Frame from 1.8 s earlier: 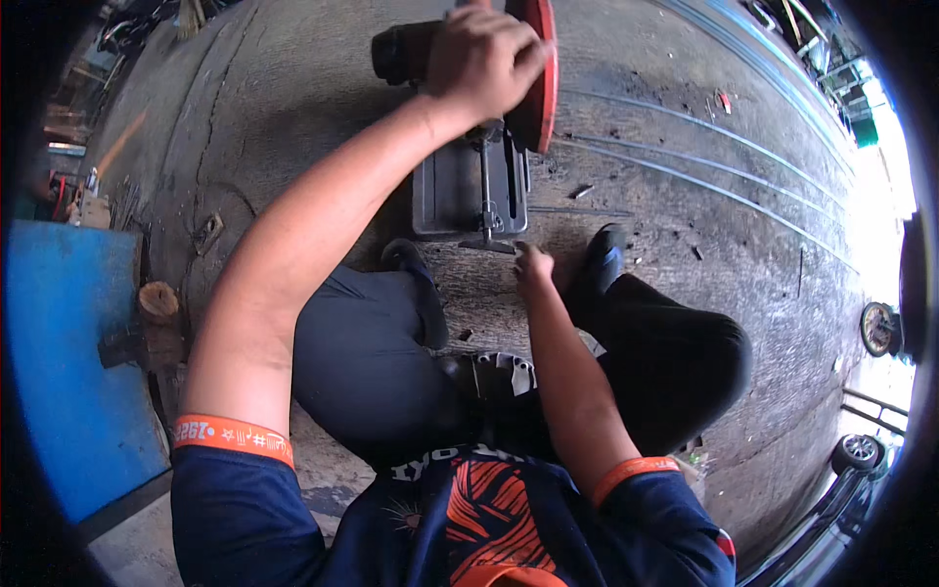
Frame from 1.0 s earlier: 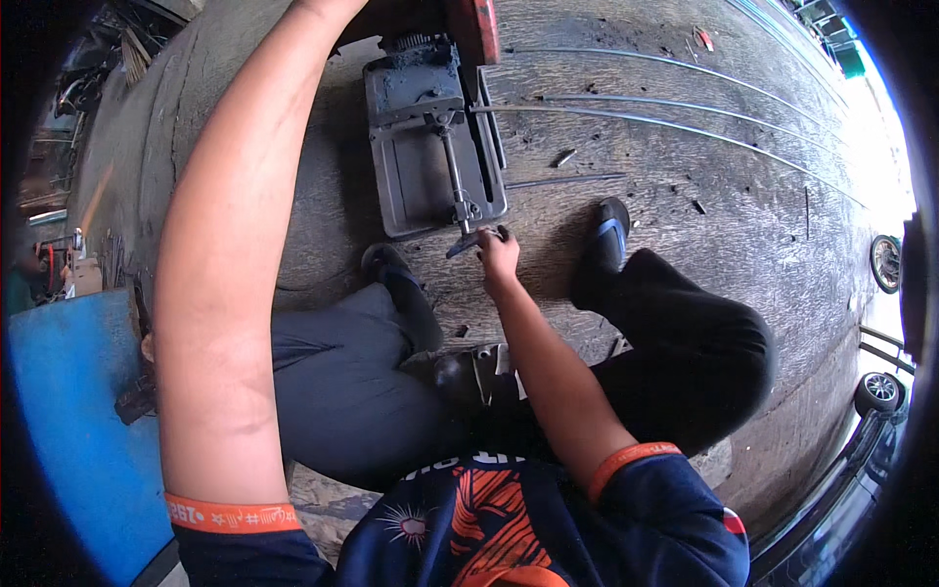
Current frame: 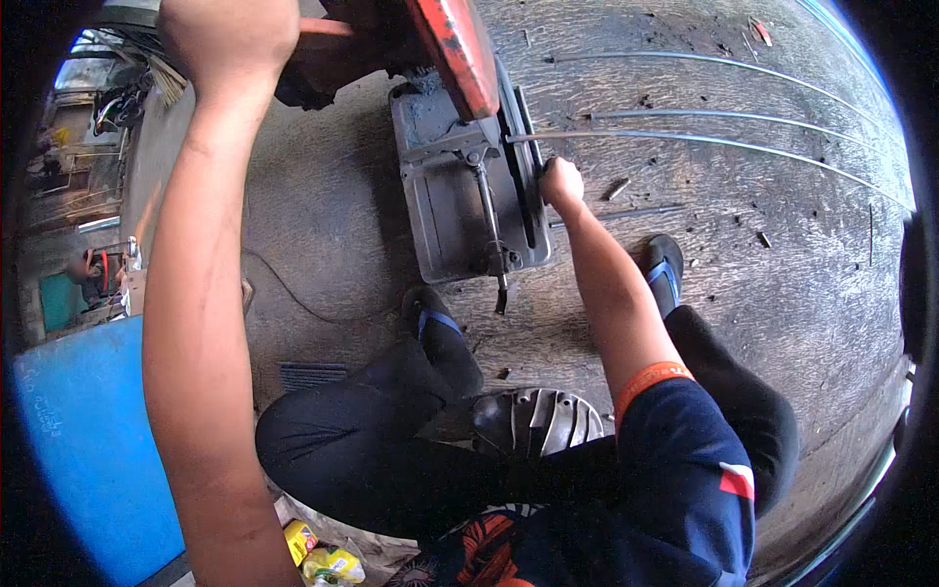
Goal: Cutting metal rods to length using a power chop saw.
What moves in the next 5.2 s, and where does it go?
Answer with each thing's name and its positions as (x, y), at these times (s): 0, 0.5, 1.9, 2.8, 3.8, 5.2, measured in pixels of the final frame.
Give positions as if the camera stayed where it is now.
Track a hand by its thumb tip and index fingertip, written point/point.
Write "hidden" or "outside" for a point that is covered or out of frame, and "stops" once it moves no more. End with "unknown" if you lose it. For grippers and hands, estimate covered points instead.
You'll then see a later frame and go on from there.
chop saw with red cutting head: (411, 41) (408, 41) (396, 22) (402, 32) (402, 35) (381, 38)
short metal rod: (531, 139) (534, 155) (516, 171) (514, 158) (513, 158) (582, 194)
right hand: (545, 175)/(549, 173) (552, 188)/(551, 178) (516, 191)/(522, 180) (515, 172)/(524, 163) (512, 179)/(520, 169) (563, 184)/(579, 171)

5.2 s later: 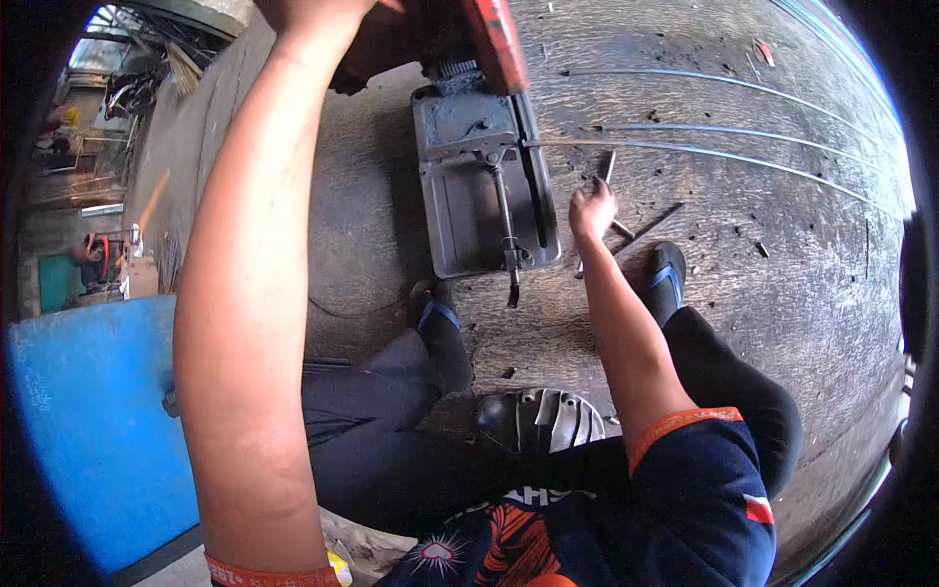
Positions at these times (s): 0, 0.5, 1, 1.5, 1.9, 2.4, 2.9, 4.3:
chop saw with red cutting head: (448, 32) (481, 59) (477, 57) (462, 42) (459, 40) (455, 39) (455, 36) (463, 56)
long metal rod: (734, 158) (734, 158) (734, 158) (734, 158) (698, 142) (691, 141) (667, 144) (666, 152)
right hand: (580, 191)/(595, 180) (531, 282)/(520, 294) (491, 352)/(494, 350) (699, 155)/(698, 156) (686, 147)/(684, 146) (662, 140)/(658, 139) (629, 145)/(626, 151) (649, 232)/(667, 239)

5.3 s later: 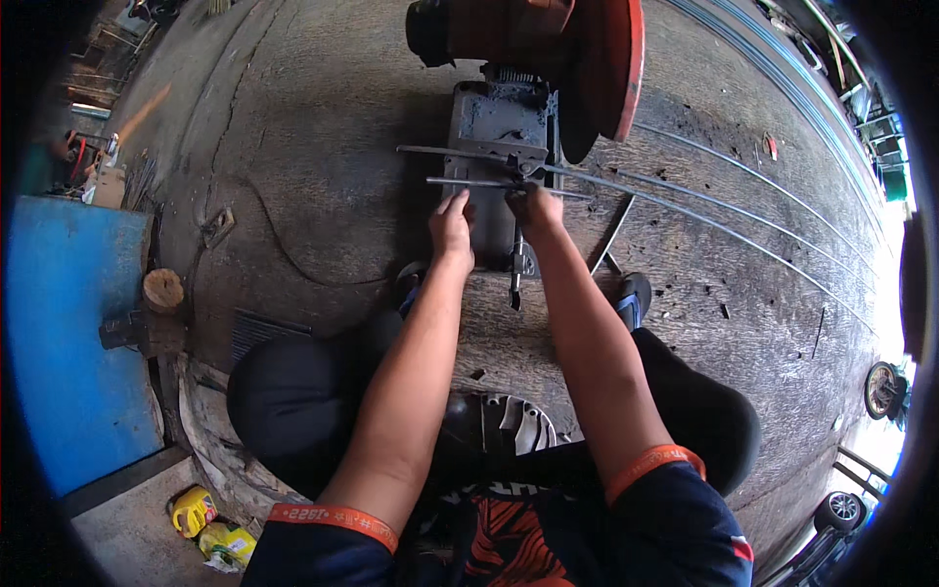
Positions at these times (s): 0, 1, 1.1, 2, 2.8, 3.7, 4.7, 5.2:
long metal rod: (682, 211) (682, 211) (682, 211) (674, 203) (702, 225) (720, 222) (687, 203) (652, 180)
short metal rod: (506, 186) (496, 148) (502, 150) (497, 155) hidden hidden hidden (475, 152)
left hand: (497, 181)/(497, 183) (446, 148)/(445, 155) (451, 150)/(450, 156) (459, 152)/(457, 158) (605, 225)/(602, 229) (633, 180)/(639, 186) (607, 177)/(608, 188) (432, 163)/(432, 168)
right hand: (547, 187)/(552, 186) (570, 179)/(572, 174) (583, 184)/(584, 181) (642, 185)/(644, 185) (731, 237)/(724, 238) (734, 209)/(735, 212) (626, 211)/(627, 193) (617, 184)/(621, 184)

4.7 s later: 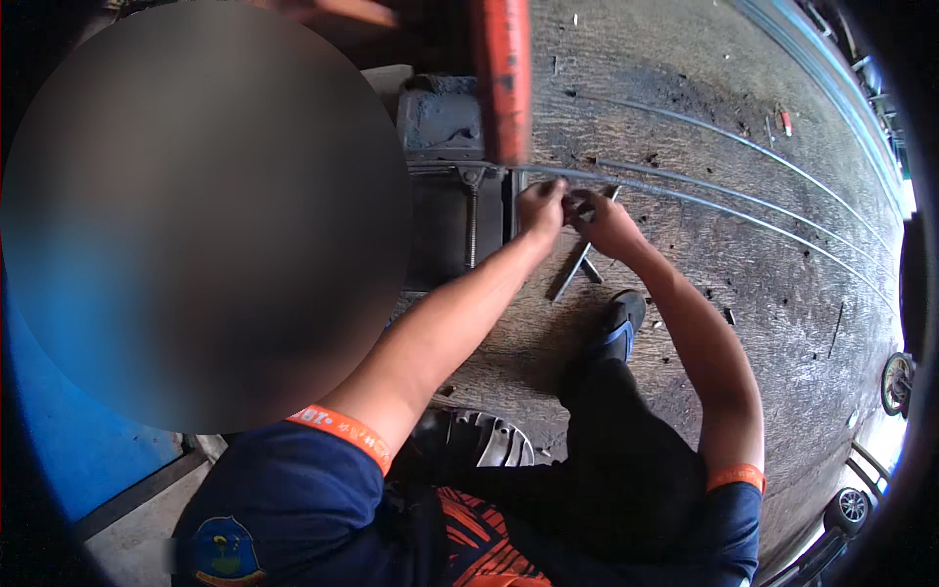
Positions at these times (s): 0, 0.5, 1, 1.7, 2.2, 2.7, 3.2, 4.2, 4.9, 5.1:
chop saw with red cutting head: (462, 44) (462, 44) (462, 44) (462, 44) (462, 44) (462, 44) (462, 44) (462, 44) (416, 16) (307, 64)
long metal rod: (660, 192) (609, 170) (541, 172) (537, 168) (552, 166) (534, 168) (522, 164) (473, 152) (545, 187) (545, 187)
short metal rod: hidden (412, 161) (436, 171) (432, 166) (439, 160) (441, 167) (440, 164) (439, 165) (442, 163) (446, 159)
left hand: (555, 175)/(558, 186) (368, 181)/(373, 183) (393, 168)/(395, 169) (389, 169)/(390, 171) (386, 169)/(386, 172) (393, 167)/(392, 172) (390, 167)/(388, 171) (385, 166)/(386, 171) (390, 160)/(394, 166) (396, 158)/(399, 164)
right hand: (579, 214)/(582, 190) (568, 181)/(575, 179) (592, 152)/(578, 138) (563, 166)/(561, 147) (594, 158)/(581, 151) (599, 144)/(586, 133) (590, 127)/(578, 115) (557, 91)/(551, 80) unknown

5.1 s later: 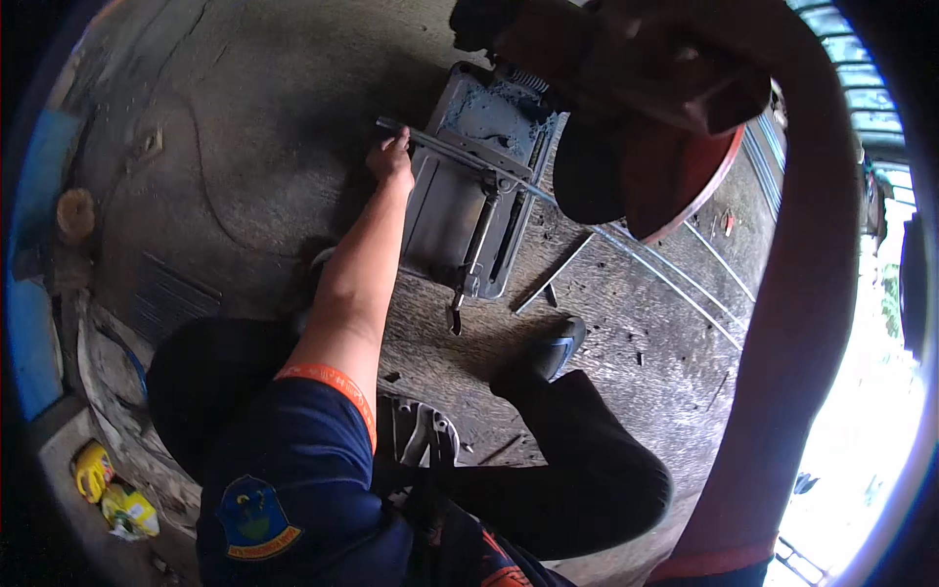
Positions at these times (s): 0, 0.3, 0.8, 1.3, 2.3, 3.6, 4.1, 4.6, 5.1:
chop saw with red cutting head: (638, 95) (567, 130) (504, 158) (522, 153) (637, 112) (550, 154) (536, 163) (589, 132) (643, 108)
short metal rod: (455, 153) (481, 156) hidden hidden (455, 158) hidden hidden hidden (432, 153)
left hand: (407, 131)/(405, 137) (399, 135)/(395, 142) (413, 129)/(406, 130) (418, 129)/(410, 133) (402, 130)/(394, 134) (396, 123)/(396, 130) (317, 143)/(325, 152) (382, 115)/(391, 124) (390, 127)/(391, 133)
right hand: outside (546, 120)/(555, 127) (476, 272)/(490, 281) (490, 274)/(501, 285) (665, 262)/(676, 253) (532, 281)/(579, 271) (508, 288)/(554, 283) (591, 245)/(642, 234) (624, 195)/(614, 198)

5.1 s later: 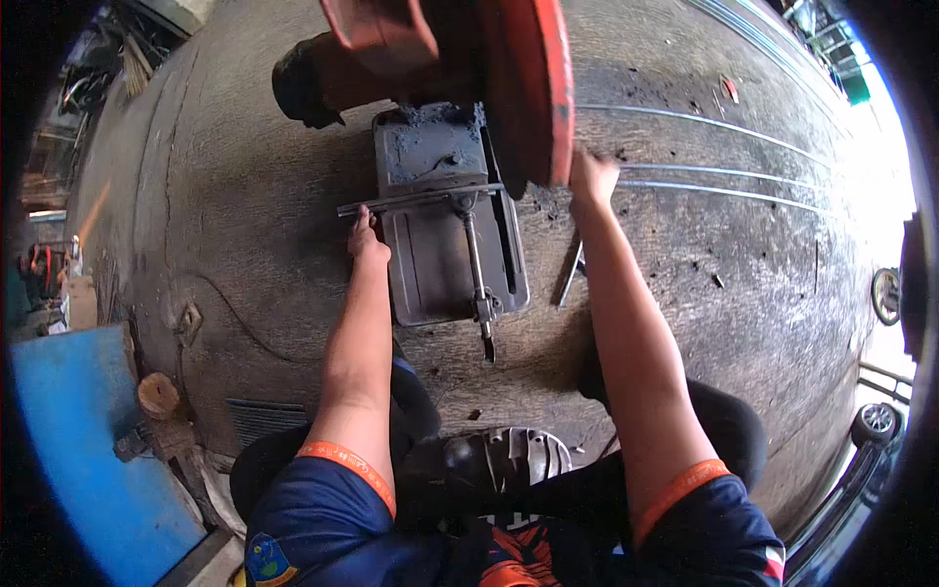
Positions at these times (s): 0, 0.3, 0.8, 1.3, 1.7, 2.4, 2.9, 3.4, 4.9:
chop saw with red cutting head: (462, 66) (462, 66) (462, 66) (462, 66) (462, 66) (444, 137) (450, 176) (432, 192) (438, 174)
long metal rod: (646, 185) (634, 181) (648, 181) (636, 177) (693, 266) stops
short metal rod: (418, 201) (422, 202) (430, 202) (425, 205) (432, 199) (442, 195) hidden hidden hidden
left hand: (368, 202)/(374, 206) (370, 208)/(375, 212) (375, 208)/(377, 212) (369, 210)/(373, 212) (377, 204)/(379, 206) (382, 195)/(389, 198) (391, 187)/(391, 197) (383, 196)/(380, 200) (379, 197)/(375, 197)
right hand: (586, 137)/(581, 145) (542, 185)/(549, 185) (575, 153)/(559, 134) (592, 128)/(578, 123) (631, 60)/(626, 67) (408, 315)/(406, 302) (452, 353)/(457, 360) (437, 358)/(438, 364) (422, 355)/(424, 359)

